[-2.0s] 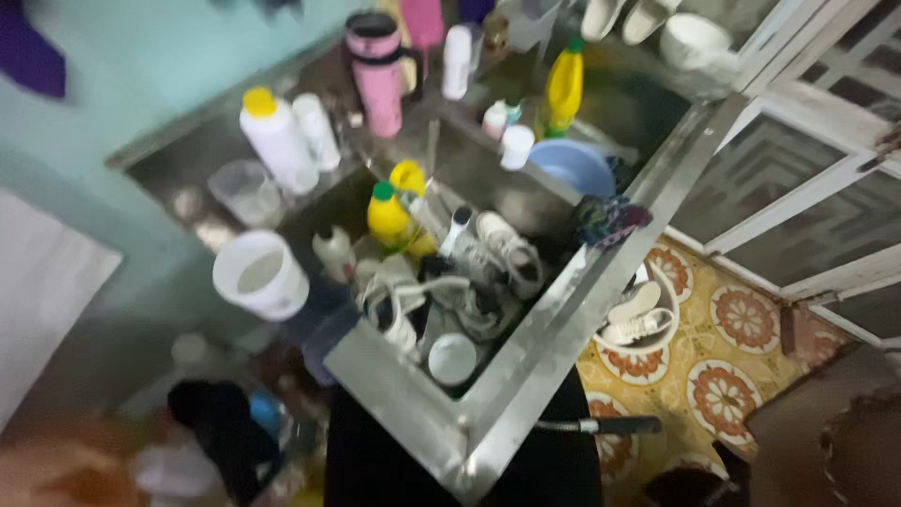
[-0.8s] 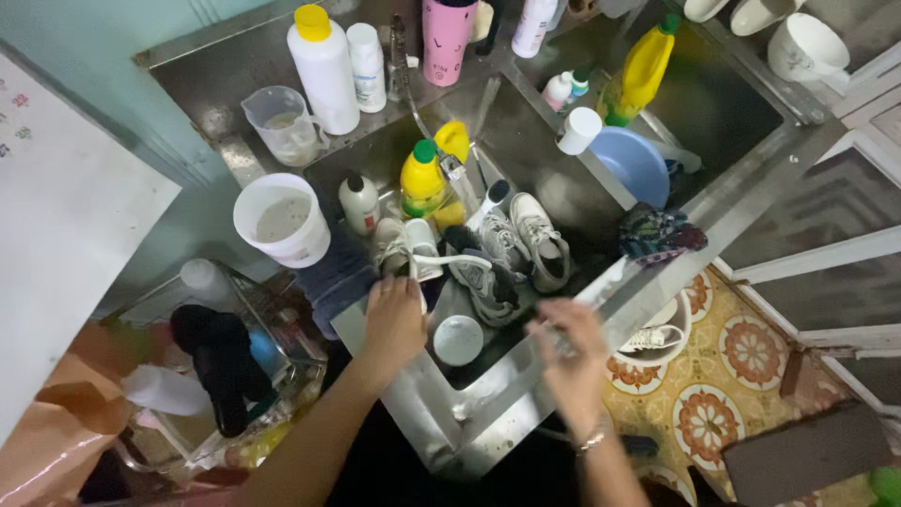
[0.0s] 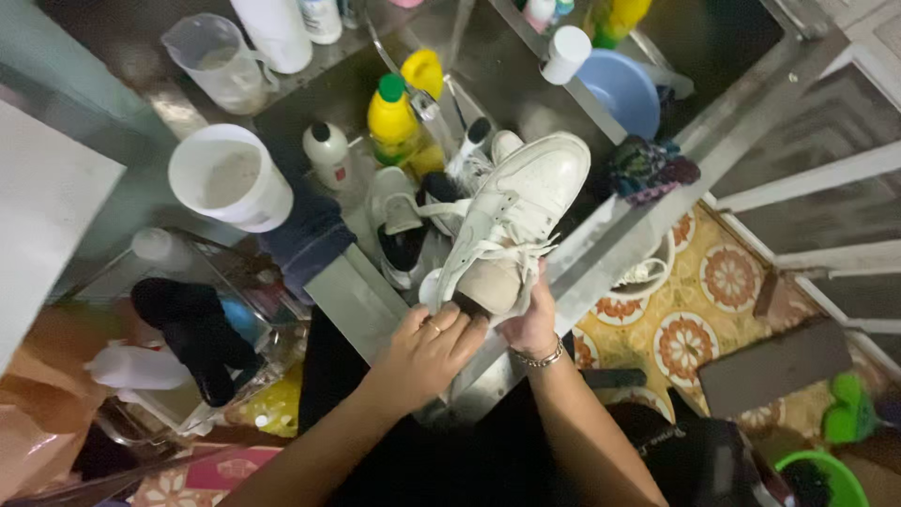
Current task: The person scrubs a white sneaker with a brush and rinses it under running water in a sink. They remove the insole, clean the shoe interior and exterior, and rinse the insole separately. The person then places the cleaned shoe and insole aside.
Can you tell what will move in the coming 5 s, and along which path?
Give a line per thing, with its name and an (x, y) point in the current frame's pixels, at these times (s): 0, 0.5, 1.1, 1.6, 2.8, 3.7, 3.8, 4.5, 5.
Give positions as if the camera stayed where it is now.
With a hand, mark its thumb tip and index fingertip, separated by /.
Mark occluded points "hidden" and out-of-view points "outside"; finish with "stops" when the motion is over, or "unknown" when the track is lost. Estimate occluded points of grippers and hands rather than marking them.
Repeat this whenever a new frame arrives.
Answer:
white low-top sneaker: (510, 225) (520, 288) (474, 323) (442, 342) (451, 335) (439, 321) (437, 316) (482, 283) (491, 291)
left hand: (469, 343)/(477, 319) (484, 388)/(480, 353) (462, 391)/(451, 334) (477, 258)/(460, 223) (462, 274)/(429, 223) (396, 255)/(398, 205) (402, 246)/(402, 205) (416, 244)/(421, 218) (423, 273)/(419, 228)
right hand: (535, 265)/(499, 245) (548, 325)/(512, 304) (514, 362)/(476, 328) (474, 360)/(452, 315) (480, 305)/(472, 289) (521, 362)/(488, 323) (522, 364)/(489, 316) (561, 309)/(503, 304) (567, 335)/(541, 323)

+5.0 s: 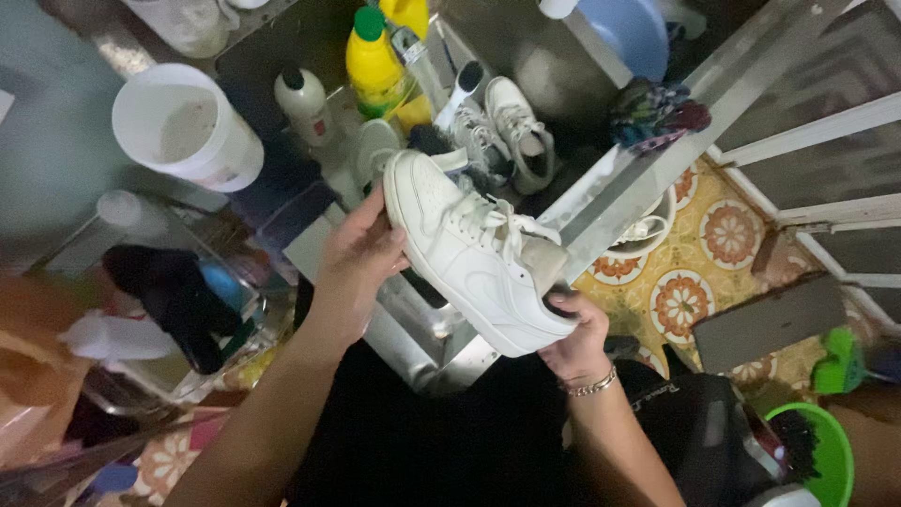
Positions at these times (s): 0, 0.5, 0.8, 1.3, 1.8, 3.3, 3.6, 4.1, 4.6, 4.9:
white low-top sneaker: (479, 256) (726, 123) (701, 125) (694, 108) stops
white low-top sneaker: (520, 132) (520, 132) (520, 132) (520, 132) (518, 132) (391, 280) (395, 281) stops
left hand: (405, 238)/(400, 188) (399, 268)/(401, 260) (403, 265)/(403, 258) (398, 261)/(397, 255) (395, 259)/(395, 252) (384, 318)/(379, 281) (388, 327)/(394, 303) (373, 336)/(380, 328) (396, 334)/(373, 297) (400, 334)/(380, 289)
right hand: (559, 299)/(532, 286) (732, 182)/(713, 161) (710, 167)/(704, 157) (489, 153)/(490, 146) (508, 159)/(525, 145) (415, 299)/(416, 270) (412, 301)/(414, 290) (614, 225)/(604, 232) (435, 297)/(436, 268) (439, 285)/(446, 283)

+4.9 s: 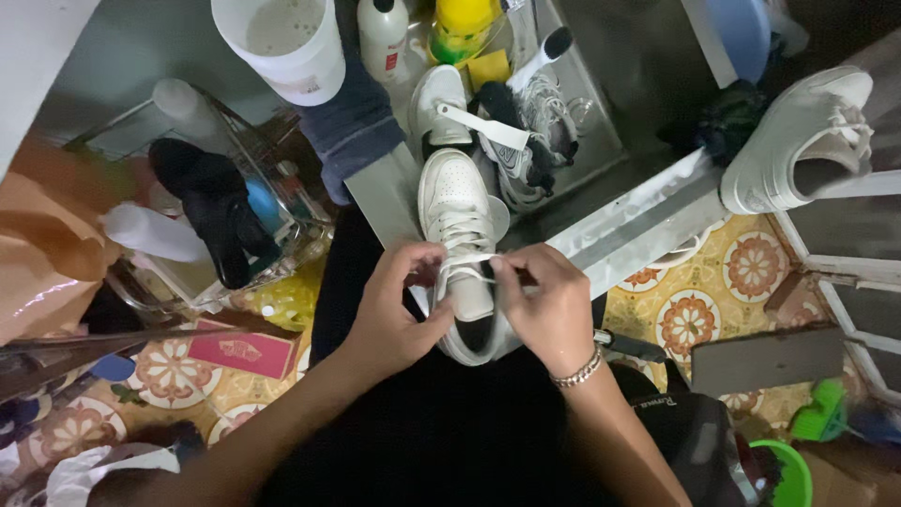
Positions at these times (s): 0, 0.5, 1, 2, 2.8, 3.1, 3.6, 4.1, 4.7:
white low-top sneaker: (462, 251) (499, 271) (502, 268) (465, 257) (454, 277) (447, 273) (452, 266) (452, 271) (477, 281)
left hand: (451, 303)/(441, 253) (466, 295)/(463, 241) (464, 294)/(461, 245) (449, 282)/(446, 281) (406, 263)/(417, 241) (369, 231)/(374, 219) (325, 177)/(306, 180) (456, 303)/(442, 216) (457, 301)/(482, 235)
right hand: (498, 263)/(505, 263) (544, 281)/(554, 282) (573, 243)/(568, 265) (492, 312)/(512, 306) (505, 319)/(531, 297) (495, 314)/(521, 292) (494, 317)/(508, 281) (476, 280)/(472, 254) (478, 289)/(491, 277)

